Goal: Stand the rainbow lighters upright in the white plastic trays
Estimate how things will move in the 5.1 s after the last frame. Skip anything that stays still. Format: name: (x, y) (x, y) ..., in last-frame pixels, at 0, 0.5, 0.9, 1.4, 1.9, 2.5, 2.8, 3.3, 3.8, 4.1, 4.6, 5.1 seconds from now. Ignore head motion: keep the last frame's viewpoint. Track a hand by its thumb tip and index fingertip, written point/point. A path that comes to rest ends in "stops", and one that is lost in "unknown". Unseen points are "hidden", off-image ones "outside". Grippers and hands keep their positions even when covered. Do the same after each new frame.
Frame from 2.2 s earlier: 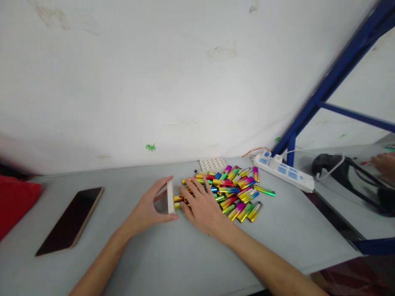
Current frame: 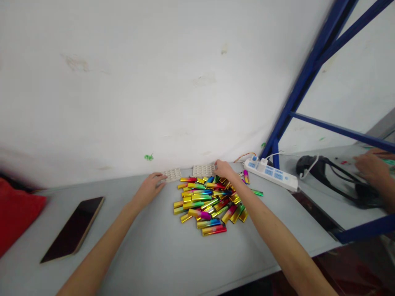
white plastic tray: (172, 175) (182, 172) (179, 173) stops
white plastic tray: (204, 170) (203, 169) (208, 159) (160, 206) (166, 241) (170, 223) (174, 221) stops
magenta and gold lighter: (246, 177) (246, 177) (246, 177) (246, 177) (246, 177) (246, 179) (247, 176) (214, 174) (194, 182) (191, 187) (189, 193) (176, 194)
left hand: (166, 183)/(168, 179) (175, 179)/(178, 176) (176, 177)/(176, 170) (163, 220)/(157, 196) (162, 254)/(167, 226) (168, 233)/(173, 211) (170, 231)/(174, 208) (161, 236)/(165, 212) (161, 238)/(163, 213) (162, 238)/(163, 213) stops
right hand: (215, 171)/(216, 166) (214, 166)/(213, 163) (221, 156)/(218, 153) (192, 188)/(189, 186) (246, 176)/(242, 169) (247, 182)/(242, 176) (246, 180)/(247, 171) (209, 176)/(213, 178) (193, 172)/(197, 187) (190, 175)/(193, 194) (188, 180)/(192, 200) (176, 190)/(174, 198)

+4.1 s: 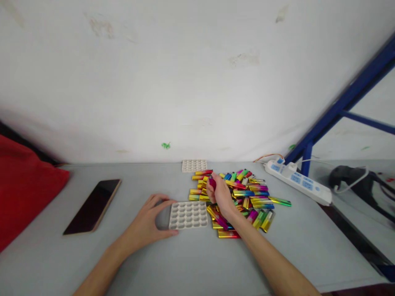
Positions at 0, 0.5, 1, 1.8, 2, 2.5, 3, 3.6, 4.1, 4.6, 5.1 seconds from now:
white plastic tray: (188, 215) (189, 215) (190, 215) (184, 221) (187, 216) (175, 213) (177, 200) (196, 199) stops
magenta and gold lighter: (212, 183) (210, 189) (197, 189) (173, 203) (176, 200) (163, 197) (163, 190) (183, 187) stops
blue and gold lighter: hidden hidden hidden hidden hidden hidden hidden (227, 176) (227, 186) (223, 187) (213, 187)
left hand: (175, 229)/(177, 204) (174, 233)/(177, 205) (175, 232)/(176, 206) (177, 235)/(169, 218) (175, 229)/(172, 208) (161, 225)/(161, 205) (166, 214)/(161, 199) (186, 213)/(178, 198) (186, 212)/(182, 196) (187, 212)/(181, 198) (187, 213)/(179, 199)
right hand: (210, 169)/(212, 190) (208, 175)/(211, 197) (196, 184)/(191, 191) (172, 207)/(171, 201) (181, 202)/(181, 193) (233, 187)/(230, 185) (222, 192)/(222, 190) (226, 166)/(224, 172) (217, 180)/(224, 195) (213, 180)/(219, 194) (208, 185)/(207, 192)

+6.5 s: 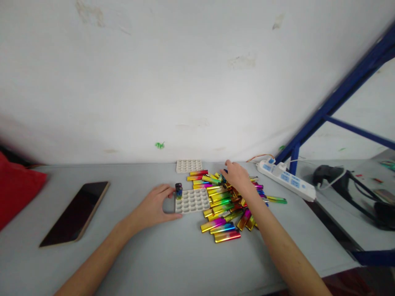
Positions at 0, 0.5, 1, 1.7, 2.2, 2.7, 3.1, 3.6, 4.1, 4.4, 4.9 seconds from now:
white plastic tray: (192, 201) (192, 201) (192, 201) (192, 201) (187, 204) (183, 207) (187, 205) (193, 201) stops
blue and gold lighter: (225, 173) (220, 167) (209, 183) (210, 189) (192, 194) (183, 199) (179, 197) stops
red and gold lighter: hidden hidden hidden hidden hidden hidden (235, 182) (237, 182) (227, 174) (215, 181) (209, 188)
right hand: (222, 170)/(226, 167) (213, 165)/(217, 169) (201, 180)/(206, 193) (200, 184)/(207, 197) (189, 192)/(195, 202) (178, 204)/(181, 200) (185, 195)/(191, 195) (234, 185)/(231, 182) (220, 172)/(220, 175) (212, 176)/(208, 182) (199, 184)/(209, 199)

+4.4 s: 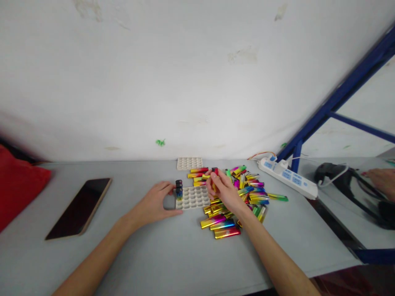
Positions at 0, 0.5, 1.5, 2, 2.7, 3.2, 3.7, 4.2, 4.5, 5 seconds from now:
white plastic tray: (193, 197) (192, 198) (185, 203) (183, 204) (192, 197) (193, 197) (193, 198) (193, 197) (192, 198) (192, 194)
red and gold lighter: (214, 178) (209, 185) (188, 195) (180, 199) stops
blue and gold lighter: hidden hidden hidden hidden hidden (235, 183) (219, 180) (218, 184) (204, 187) (186, 201)
right hand: (212, 173)/(208, 179) (199, 181)/(209, 195) (182, 199)/(183, 198) (173, 204)/(181, 199) (246, 175)/(248, 177) (232, 177)/(236, 183) (213, 174)/(215, 187) (209, 178)/(213, 191) (199, 187)/(201, 195) (179, 207)/(183, 205)

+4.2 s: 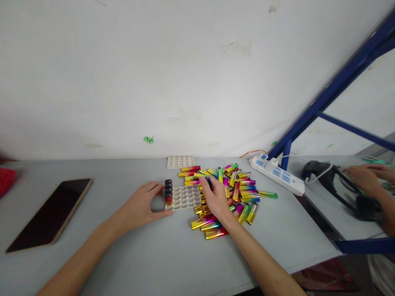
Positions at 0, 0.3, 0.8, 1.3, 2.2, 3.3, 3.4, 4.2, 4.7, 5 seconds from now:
blue and gold lighter: (209, 183) (195, 187) (176, 203) (168, 204) (164, 204) stops
green and gold lighter: hidden hidden hidden hidden (215, 173) (201, 183) (198, 184) (176, 186) stops
right hand: (200, 178)/(204, 191) (190, 188)/(191, 196) (168, 209)/(172, 207) (188, 190)/(190, 193) (208, 170)/(207, 170) (202, 171)/(193, 188) (200, 172)/(189, 184) (173, 185)/(177, 187) (174, 190)/(175, 189) (196, 174)/(194, 173)

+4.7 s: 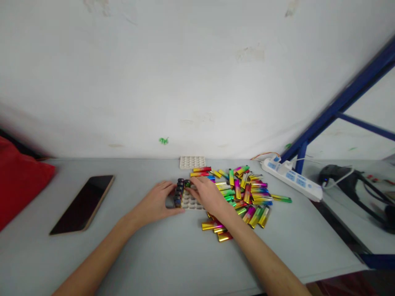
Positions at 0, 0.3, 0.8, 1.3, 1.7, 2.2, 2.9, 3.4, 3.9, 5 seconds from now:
green and gold lighter: (231, 177) (230, 175) (228, 173) (219, 169) (211, 183) (205, 181) (189, 187) (186, 189) stops
blue and gold lighter: hidden hidden hidden hidden (229, 176) (229, 176) (229, 176) (228, 175) (227, 175) (209, 185)
right hand: (187, 188)/(187, 187) (208, 173)/(206, 173) (226, 174)/(228, 165) (213, 169)/(213, 168) (201, 177)/(208, 192) (198, 179)/(199, 188) (185, 191)/(190, 190) (218, 175)/(217, 173) (229, 178)/(229, 175) (200, 181)/(203, 192)

